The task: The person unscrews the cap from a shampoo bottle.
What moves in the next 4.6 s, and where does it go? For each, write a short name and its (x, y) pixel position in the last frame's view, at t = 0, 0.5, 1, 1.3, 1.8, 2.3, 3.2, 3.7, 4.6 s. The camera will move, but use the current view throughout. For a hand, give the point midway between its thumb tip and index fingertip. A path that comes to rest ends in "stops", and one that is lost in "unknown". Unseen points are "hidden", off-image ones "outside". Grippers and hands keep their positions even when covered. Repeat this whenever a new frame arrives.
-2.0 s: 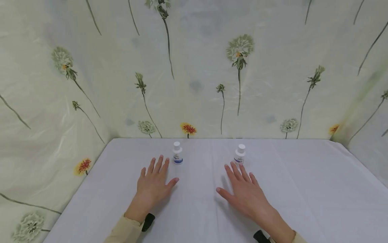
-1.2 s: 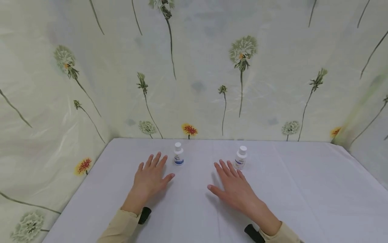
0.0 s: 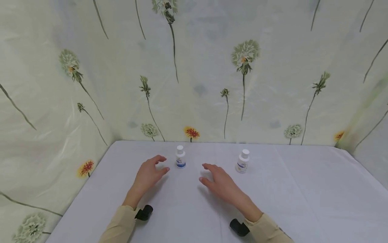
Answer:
left hand: (176, 163) (176, 160) (178, 158) (179, 156) (180, 154) (181, 152) (187, 148) (189, 147) (192, 149)
right hand: (209, 170) (205, 167) (202, 165) (201, 163) (197, 162) (195, 159) (190, 158) (188, 158) (189, 161)

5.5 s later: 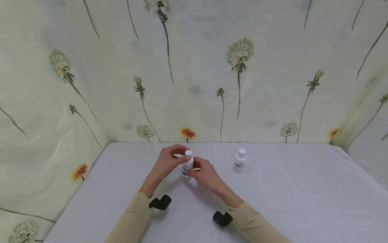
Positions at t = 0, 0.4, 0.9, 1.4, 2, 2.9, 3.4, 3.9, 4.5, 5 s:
small white shampoo bottle with blue label: (188, 166) (192, 168) (200, 170) (207, 172) (213, 178) (216, 184) stops
white screw cap: (189, 154) (192, 155) (199, 157) (206, 160) (212, 165) (214, 171) (212, 171) stops
left hand: (197, 152) (201, 154) (208, 156) (215, 159) (221, 164) (225, 169) (223, 170) stops
right hand: (193, 164) (198, 166) (205, 167) (211, 170) (217, 175) (220, 181) stops

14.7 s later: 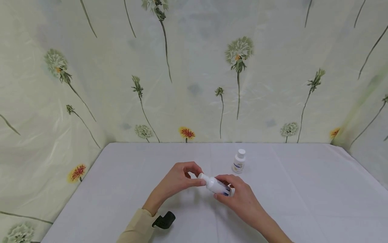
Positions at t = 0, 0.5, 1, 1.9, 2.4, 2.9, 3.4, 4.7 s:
small white shampoo bottle with blue label: (218, 187) (218, 187) (219, 186) (218, 184) (218, 184) (218, 182) (217, 181) (206, 171)
white screw cap: (202, 178) (203, 178) (202, 177) (199, 177) (200, 178) (194, 177) (191, 176) (176, 171)
left hand: (211, 177) (214, 178) (211, 177) (210, 177) (209, 176) (204, 177) (200, 177) (186, 170)
right hand: (221, 185) (221, 184) (222, 185) (221, 183) (221, 181) (221, 181) (219, 179) (212, 168)

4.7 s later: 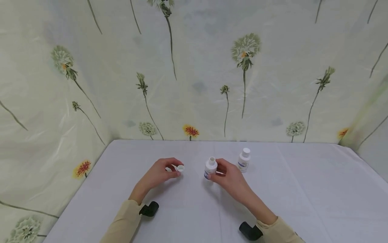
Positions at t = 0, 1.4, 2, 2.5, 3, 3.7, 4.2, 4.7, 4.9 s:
small white shampoo bottle with blue label: (210, 169) (197, 159) (193, 157) stops
white screw cap: (180, 169) (177, 161) (178, 161) (177, 162) (177, 163) (177, 163) hidden hidden hidden
left hand: (190, 169) (187, 161) (186, 161) (186, 161) (183, 160) (181, 164) (186, 166) (191, 169) (193, 169)
right hand: (216, 166) (203, 156) (199, 155) (200, 155) (205, 157) (211, 165) (215, 169) (223, 173) (227, 173)

